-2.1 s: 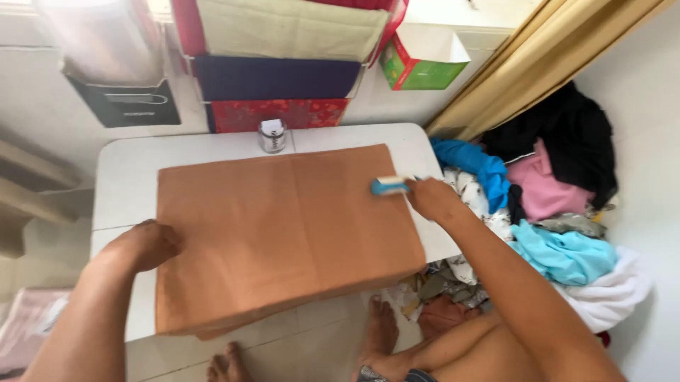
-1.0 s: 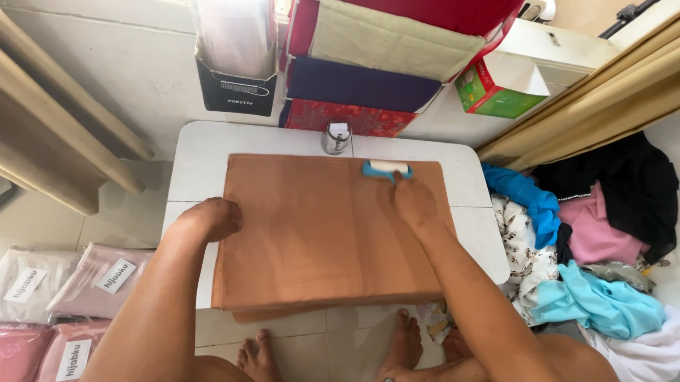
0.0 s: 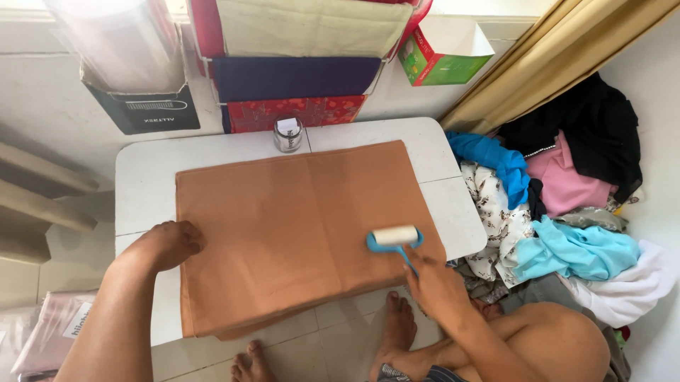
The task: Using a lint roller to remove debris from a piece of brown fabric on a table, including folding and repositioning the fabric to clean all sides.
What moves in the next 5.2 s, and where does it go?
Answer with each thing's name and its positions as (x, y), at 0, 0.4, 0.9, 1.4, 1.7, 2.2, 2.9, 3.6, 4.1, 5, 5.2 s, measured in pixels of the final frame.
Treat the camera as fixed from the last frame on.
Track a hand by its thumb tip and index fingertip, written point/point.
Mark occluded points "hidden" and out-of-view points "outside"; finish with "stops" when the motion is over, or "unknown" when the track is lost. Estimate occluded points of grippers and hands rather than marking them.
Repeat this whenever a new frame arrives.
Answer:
blue-handled lint roller: (397, 245) (371, 154) (397, 283) (324, 196) (315, 165) (342, 292) (283, 167) (288, 294) (240, 170) (245, 297) (221, 230)
left hand: (193, 247)/(195, 245) (194, 245)/(195, 244) (202, 250)/(199, 238) (205, 251)/(200, 238) (206, 251)/(199, 238) (202, 246)/(201, 241) (199, 239)/(195, 238) (193, 239)/(195, 236) (197, 236)/(196, 233) (183, 235)/(194, 233) (174, 235)/(186, 227)
right hand: (408, 268)/(408, 243) (377, 178)/(380, 156) (405, 312)/(400, 284) (333, 220)/(331, 199) (327, 184)/(323, 167) (352, 323)/(348, 292) (288, 186)/(292, 169) (299, 315)/(297, 285) (244, 197)/(249, 172) (254, 326)/(251, 291) (225, 260)/(230, 232)

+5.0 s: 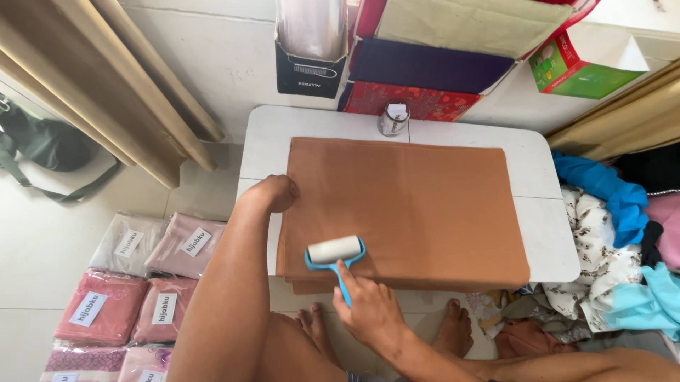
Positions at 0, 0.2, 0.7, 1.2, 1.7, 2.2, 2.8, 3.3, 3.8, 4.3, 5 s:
blue-handled lint roller: (336, 262) (325, 198) (319, 184) (313, 283) (306, 152) (303, 242) outside (597, 58) (610, 78) stops
left hand: (287, 196)/(294, 197) (281, 194)/(290, 190) (272, 189)/(282, 179) (268, 188)/(281, 178) (271, 183)/(269, 159) (272, 178)/(276, 159) (286, 190)/(289, 176) (295, 168)/(298, 152) (307, 164)/(316, 143) (306, 161)/(314, 148) (297, 152)/(299, 146)
right hand: (340, 289)/(342, 258) (324, 224)/(330, 202) (312, 211)/(321, 188) (316, 308)/(318, 277) (297, 171)/(306, 158) (302, 270)/(307, 239) (667, 93)/outside (615, 72)/(626, 61) (517, 130)/(539, 114) (465, 177)/(466, 158) (497, 168)/(502, 165)

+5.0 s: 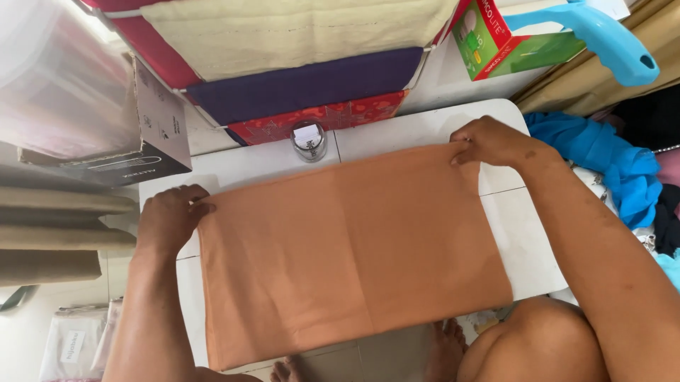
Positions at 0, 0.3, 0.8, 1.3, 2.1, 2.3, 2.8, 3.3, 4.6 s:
blue-handled lint roller: (574, 19) (574, 19) (574, 19) (574, 19) (574, 19) (574, 19) (574, 19) (574, 19) (449, 193)
brown fabric: (351, 249) (350, 242) (354, 273) (362, 287) (360, 287) (356, 287) (360, 278) (360, 268) (369, 251)
left hand: (207, 209)/(208, 199) (201, 182)/(197, 186) (200, 267)/(200, 260) (211, 332)/(214, 326) (215, 330)/(220, 318) (213, 281)/(222, 253) (225, 256)/(227, 245) (240, 253)/(238, 215) unknown
right hand: (455, 161)/(462, 155) (459, 136)/(461, 125) (496, 210)/(495, 202) (508, 266)/(510, 261) (497, 281)/(501, 274) (481, 229)/(472, 210) (476, 199)/(470, 198) (458, 200)/(449, 172) (495, 192)/(466, 174)

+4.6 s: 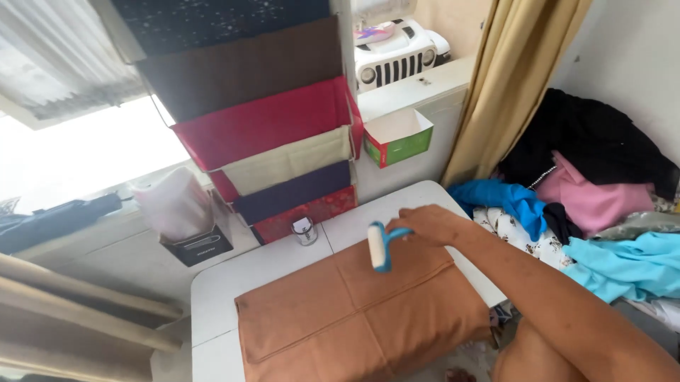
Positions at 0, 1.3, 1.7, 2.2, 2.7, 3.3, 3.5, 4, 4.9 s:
blue-handled lint roller: (387, 241) (376, 260) (403, 244) (408, 239) (331, 271) (252, 304) (258, 303) (289, 291) (406, 260)
right hand: (408, 232)/(390, 226) (385, 251)/(380, 241) (426, 236)/(402, 231) (428, 229)/(408, 231) (348, 261)/(331, 263) (271, 296)/(260, 297) (274, 293)/(262, 295) (311, 289)/(298, 285) (428, 254)/(406, 253)

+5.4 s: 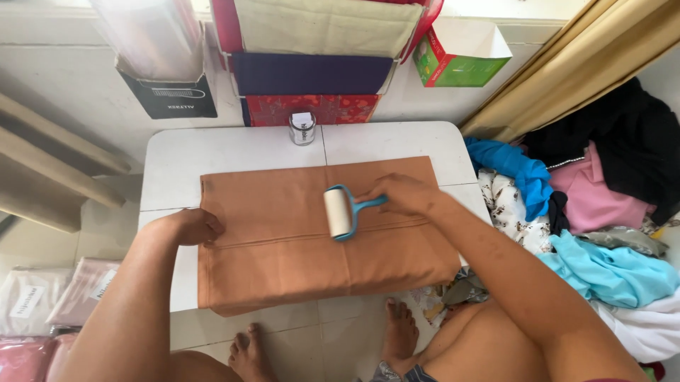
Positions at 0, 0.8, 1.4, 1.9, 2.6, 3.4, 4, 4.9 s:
blue-handled lint roller: (350, 208) (367, 208) (218, 227) (353, 223) (419, 222) (242, 275) (462, 241) (459, 69)
left hand: (210, 236)/(218, 232) (203, 223)/(201, 218) (189, 210)/(189, 191) (226, 243)/(222, 218) (211, 229)/(210, 223) (207, 246)/(215, 233) (217, 266)/(218, 230) (224, 206)/(221, 201)
right hand: (379, 212)/(356, 202) (390, 211)/(370, 202) (237, 234)/(211, 224) (372, 233)/(353, 220) (445, 225)/(422, 220) (267, 284)/(243, 276) (491, 248)/(469, 236) (486, 103)/(489, 63)

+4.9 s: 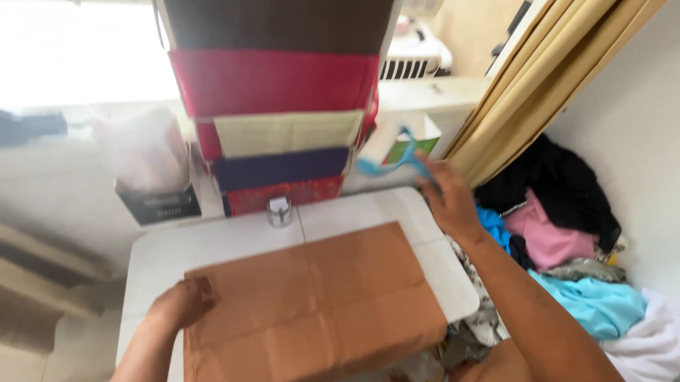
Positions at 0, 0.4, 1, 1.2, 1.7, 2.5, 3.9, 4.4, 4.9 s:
blue-handled lint roller: (398, 159) (399, 134) (419, 151) stops
brown fabric: (313, 308) (313, 308) (318, 316) (320, 317) (321, 297) (313, 297) (313, 297) (328, 294) (332, 284)
left hand: (209, 302)/(206, 298) (219, 289)/(222, 270) (207, 276)/(218, 270) (214, 275)/(215, 273) (213, 253)/(211, 246) (245, 274)/(230, 250) (333, 344)/(340, 331) (443, 303)/(448, 303) (440, 305)/(446, 306)
right hand: (418, 186)/(413, 159) (417, 139)/(420, 124) (383, 244)/(374, 235) (389, 240)/(383, 239) (374, 226)/(374, 214) (377, 254)/(374, 231) (459, 350)/(454, 321) (456, 328)/(461, 319) (468, 326)/(469, 322)

